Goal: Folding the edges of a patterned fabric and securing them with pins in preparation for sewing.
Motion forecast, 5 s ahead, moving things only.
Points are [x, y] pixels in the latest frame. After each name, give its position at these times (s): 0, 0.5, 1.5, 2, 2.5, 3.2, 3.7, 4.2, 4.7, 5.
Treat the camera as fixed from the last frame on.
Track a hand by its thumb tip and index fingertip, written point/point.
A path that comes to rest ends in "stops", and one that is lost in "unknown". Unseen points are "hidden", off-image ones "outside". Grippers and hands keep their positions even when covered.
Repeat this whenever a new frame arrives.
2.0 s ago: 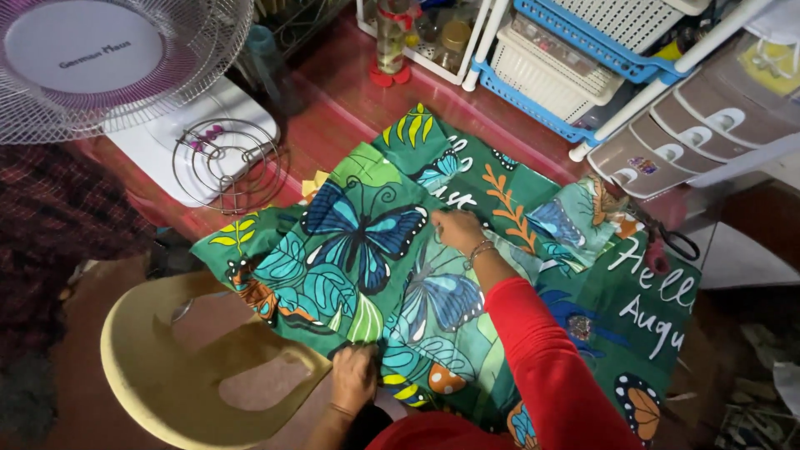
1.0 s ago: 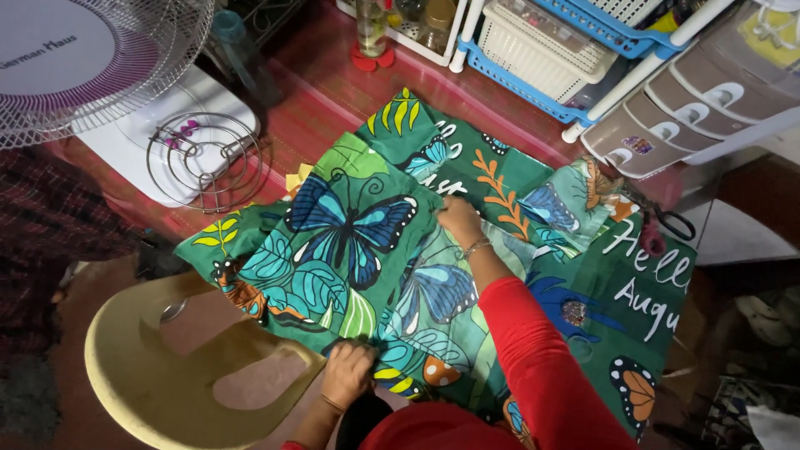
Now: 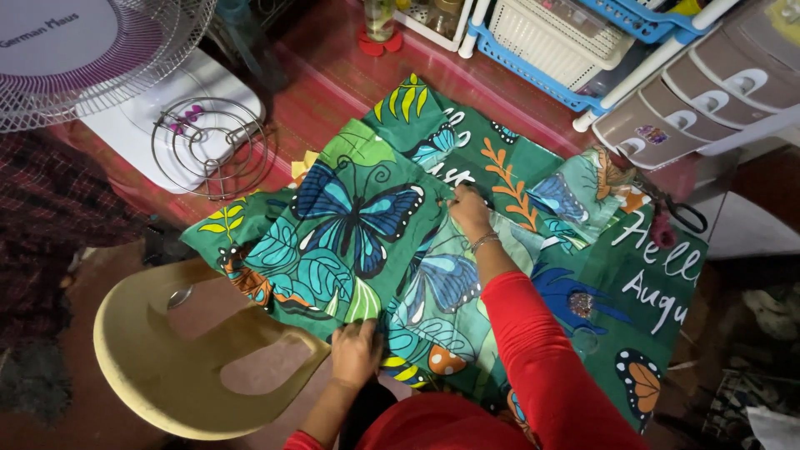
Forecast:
round cluster of sewing pins: [581, 304] [581, 304] [581, 304] [581, 304] [581, 304] [472, 291] [464, 297] stops
left hand: [380, 335]/[375, 324] [380, 341]/[399, 303] [378, 339]/[403, 287] [375, 336]/[400, 288] [374, 343]/[401, 292] [378, 340]/[403, 289] [381, 335]/[400, 297] [377, 313]/[373, 286] stops
right hand: [450, 199]/[455, 196] [450, 197]/[456, 193] [381, 311]/[389, 273] [417, 216]/[437, 195] [499, 244]/[514, 216] [460, 298]/[470, 279] [381, 349]/[385, 332] [366, 353]/[371, 335] [410, 353]/[433, 340] [412, 357]/[436, 341]

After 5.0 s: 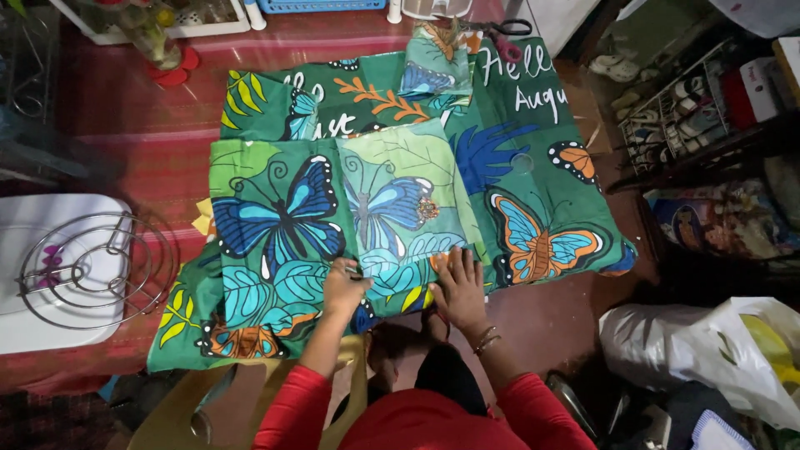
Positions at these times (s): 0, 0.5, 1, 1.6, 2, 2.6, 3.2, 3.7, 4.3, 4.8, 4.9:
left hand: [370, 280]/[355, 267] [372, 277]/[355, 266] [374, 265]/[362, 258] [386, 273]/[366, 262] [383, 279]/[374, 272] [384, 283]/[384, 276] [385, 290]/[383, 274] stops
right hand: [428, 283]/[434, 255] [376, 308]/[376, 294] [381, 294]/[388, 293] [389, 287]/[395, 287] [390, 290]/[393, 289] [389, 291]/[391, 288] [404, 272]/[403, 278] [425, 209]/[422, 204] stops

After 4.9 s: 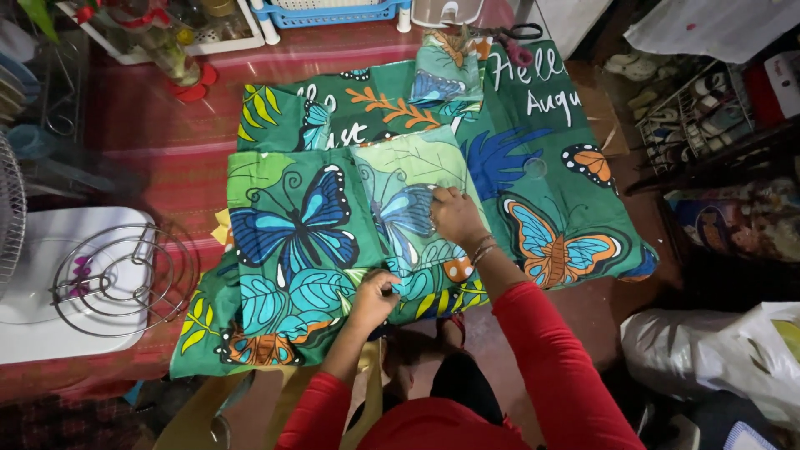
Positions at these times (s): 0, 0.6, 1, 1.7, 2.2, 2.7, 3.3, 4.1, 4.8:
right hand: [432, 213]/[433, 207] [448, 203]/[447, 195] [449, 208]/[451, 206] [432, 270]/[429, 272] [407, 305]/[409, 289] [407, 301]/[407, 288] [403, 299]/[408, 288] [403, 294]/[406, 286] [406, 288]/[409, 283]

